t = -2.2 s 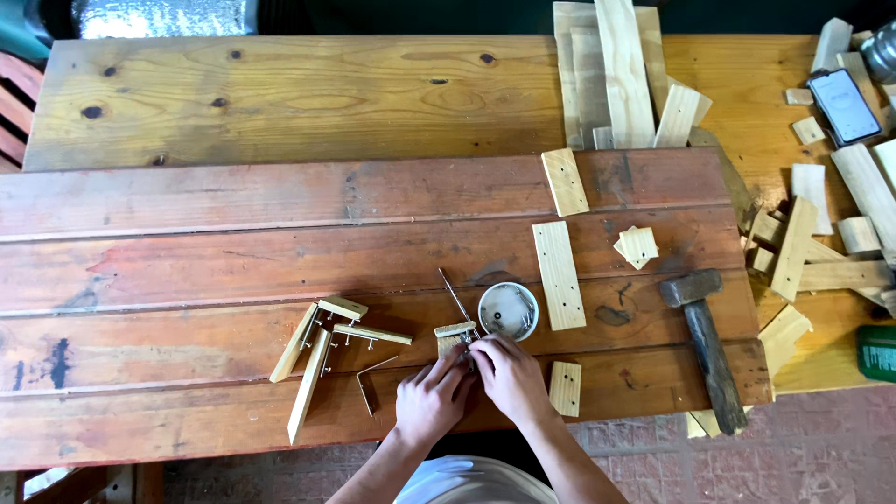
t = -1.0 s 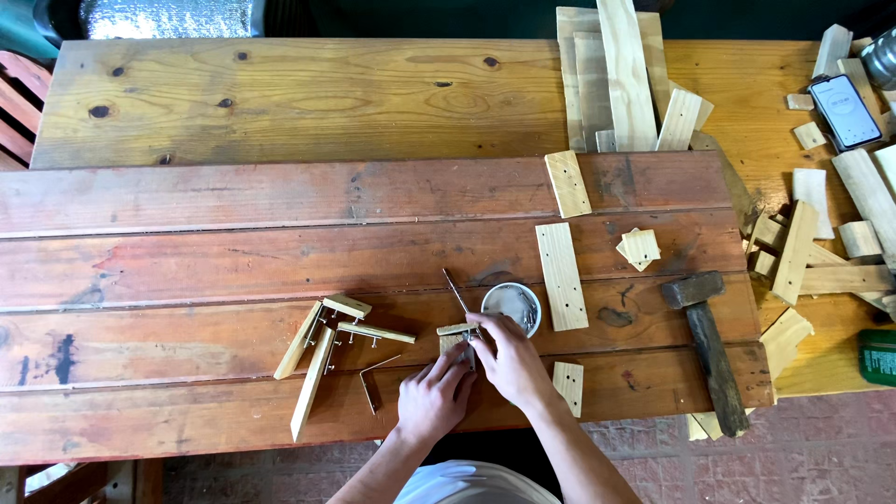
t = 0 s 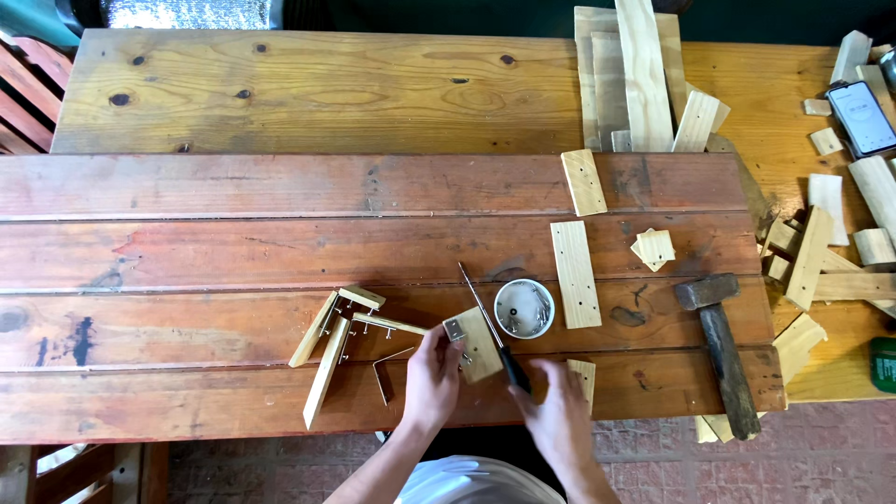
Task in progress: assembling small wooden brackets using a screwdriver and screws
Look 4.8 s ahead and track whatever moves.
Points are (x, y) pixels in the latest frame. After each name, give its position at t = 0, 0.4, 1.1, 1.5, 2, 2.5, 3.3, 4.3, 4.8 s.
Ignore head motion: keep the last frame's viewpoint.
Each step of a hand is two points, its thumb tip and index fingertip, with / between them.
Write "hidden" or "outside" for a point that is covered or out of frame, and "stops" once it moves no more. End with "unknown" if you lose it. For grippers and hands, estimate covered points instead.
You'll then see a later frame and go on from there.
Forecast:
green and black screwdriver: (503, 347) (521, 339) (542, 390) (534, 390) (519, 411) (500, 436) (505, 379) (499, 382) (573, 383)
left hand: (458, 341)/(460, 331) (470, 341)/(456, 324) (470, 359)/(470, 343) stops
right hand: (512, 391)/(535, 364) (532, 378)/(551, 356) (571, 422)/(588, 394) (559, 422)/(581, 396) (531, 467)/(549, 431) outside/(522, 486) (527, 404)/(535, 388) (535, 409)/(522, 395) (597, 422)/(635, 424)

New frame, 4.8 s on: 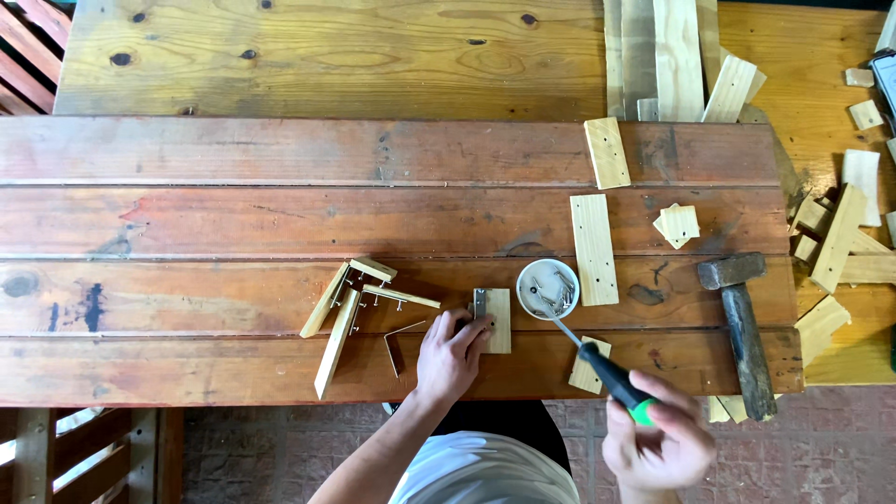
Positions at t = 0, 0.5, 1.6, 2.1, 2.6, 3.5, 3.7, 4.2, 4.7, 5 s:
green and black screwdriver: (596, 360) (534, 332) (569, 330) (601, 375) (559, 363) (536, 359) (531, 358) (527, 351) (584, 370) (615, 406)
rectangular wooden plate with two holes: (494, 321) (489, 322) (486, 325) (496, 339) (495, 347) stops
metal L-bracket: (480, 302) (470, 309) (466, 316) (482, 320) (482, 323) stops
left hand: (485, 331)/(488, 318) (494, 333)/(473, 336) (470, 338)/(457, 319) (483, 331)/(487, 324) (480, 332)/(483, 325) (479, 332)/(482, 328) (481, 334)/(484, 326) (482, 333)/(485, 324) (485, 332)/(473, 331) (506, 349)/(487, 359)
right hand: (617, 400)/(660, 403) (537, 381)/(560, 376) (563, 381)/(594, 368) (636, 422)/(652, 392) (579, 400)/(608, 364) (531, 396)/(582, 359) (536, 396)/(583, 351) (572, 375)/(575, 353) (629, 400)/(664, 399) (678, 442)/(697, 441)

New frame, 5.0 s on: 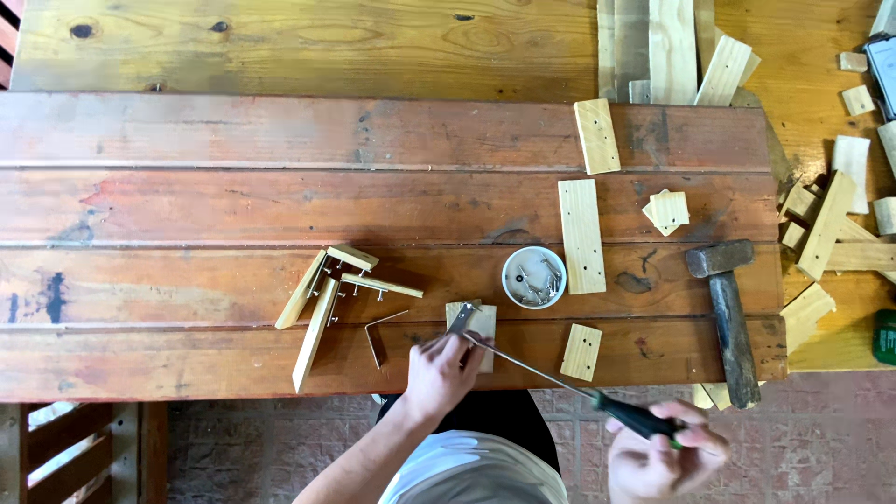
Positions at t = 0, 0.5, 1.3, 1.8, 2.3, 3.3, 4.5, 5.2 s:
green and black screwdriver: (596, 400) (569, 367) (519, 328) (507, 304) stops
rectangular wooden plate with two holes: (477, 337) (477, 337) (477, 337) (477, 337) (477, 337) (544, 348) (593, 288) (583, 243)
small wooden block: (455, 311) (455, 311) (455, 311) hidden hidden (542, 326) hidden (577, 317)
metal L-bracket: (461, 321) (460, 316) (458, 309) (382, 330) (361, 322) stops
left hand: (488, 341)/(468, 351) (529, 289)/(520, 295) (445, 313)/(445, 311) (387, 362)/(381, 367) (393, 353)/(382, 372) (523, 374)/(529, 340) (603, 303)/(578, 270) (589, 323)/(570, 296)
right hand: (659, 435)/(678, 434) (592, 406)/(609, 405) (511, 366)/(521, 346) (418, 324)/(422, 322) (434, 324)/(449, 320) (547, 380)/(563, 352) (602, 309)/(601, 284) (607, 326)/(602, 311)

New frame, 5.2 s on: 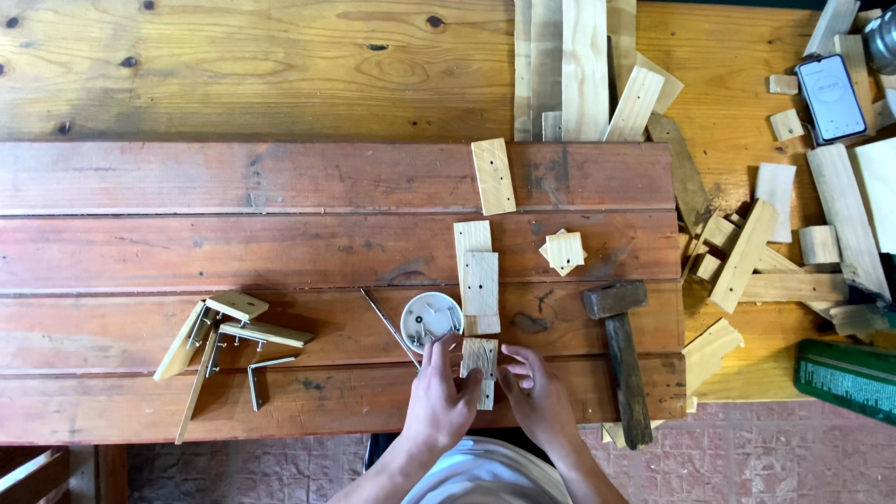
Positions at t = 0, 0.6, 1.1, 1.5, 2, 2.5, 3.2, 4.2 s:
small wooden block: (479, 357) (486, 380) (483, 372) (482, 352) (484, 365) (456, 369) stops
small wooden block with drilled holes: (484, 393) (483, 363) (483, 391) (483, 376) (484, 342) hidden hidden hidden
short wooden corner assembly: (203, 322) (203, 322) (203, 322) (203, 322) (203, 322) (210, 323) (232, 308) (358, 340)
left hand: (476, 370)/(463, 340) (498, 401)/(482, 380) (487, 398)/(477, 371) (485, 393)/(482, 361) (458, 402)/(450, 372) (198, 389)/(195, 362) (150, 352)/(157, 328) (295, 409)/(309, 392)
right hand: (500, 370)/(505, 350) (503, 393)/(512, 375) (504, 384)/(509, 364) (503, 368)/(508, 345) (498, 380)/(509, 354) (323, 353)/(330, 335) (264, 310)/(268, 295) (362, 354)/(371, 341)

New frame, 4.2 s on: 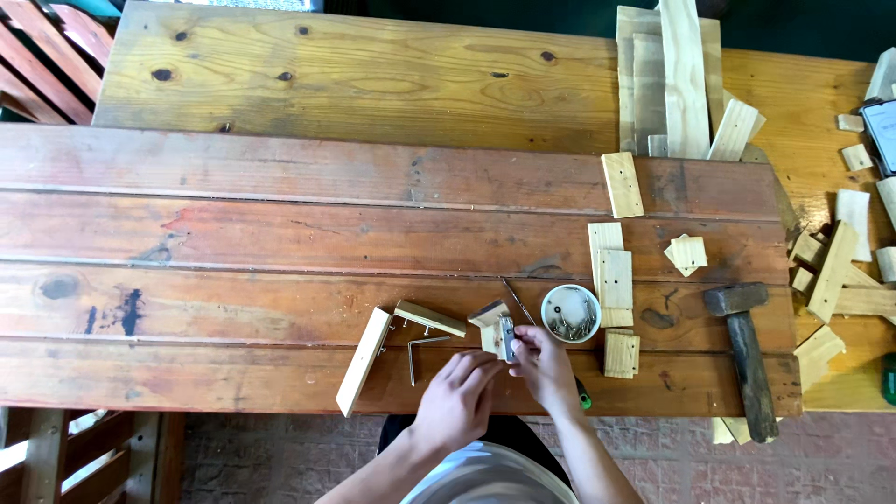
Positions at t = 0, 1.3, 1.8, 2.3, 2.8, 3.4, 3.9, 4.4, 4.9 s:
green and black screwdriver: (522, 308) (620, 389) (607, 386) (590, 383) (592, 376) (604, 369) (593, 376) (595, 361) (589, 361)
short wooden corner assembly: (494, 332) (500, 314) stops
left hand: (489, 378)/(502, 363) (510, 350)/(512, 341) stops
right hand: (514, 340)/(514, 331) (619, 402)/(632, 382) (604, 400)/(616, 378) (595, 404)/(603, 370) (595, 397)/(599, 366) (614, 392)/(612, 364) (595, 397)/(596, 377) (614, 373)/(606, 349) (602, 377)/(606, 357)

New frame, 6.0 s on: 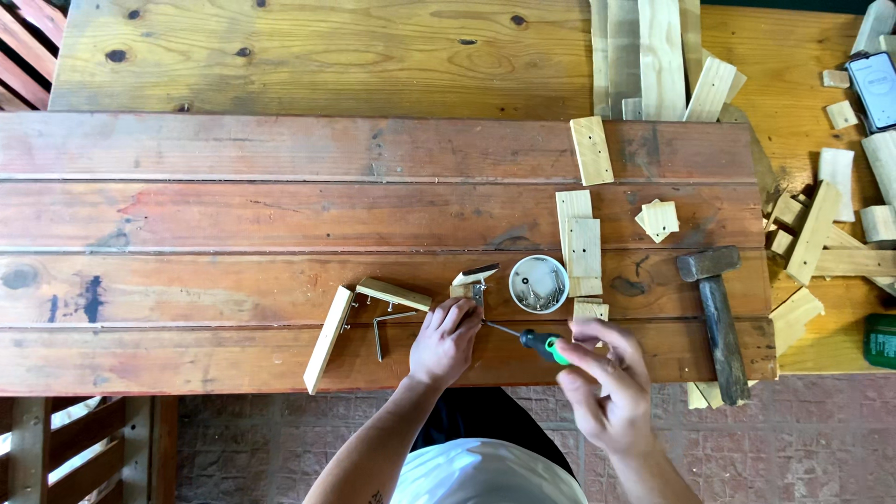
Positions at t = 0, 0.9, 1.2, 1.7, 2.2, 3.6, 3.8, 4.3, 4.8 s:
green and black screwdriver: (532, 340) (587, 360) (569, 323) (508, 321) (489, 270) (586, 313) (556, 318) (544, 313) (530, 308)
right hand: (565, 368)/(562, 343) (610, 372)/(620, 356) (575, 362)/(600, 353) (505, 351)/(524, 346) (484, 327)/(487, 321) (595, 335)/(616, 315) (562, 331)/(582, 312) (538, 331)/(570, 305) (544, 329)/(567, 299)

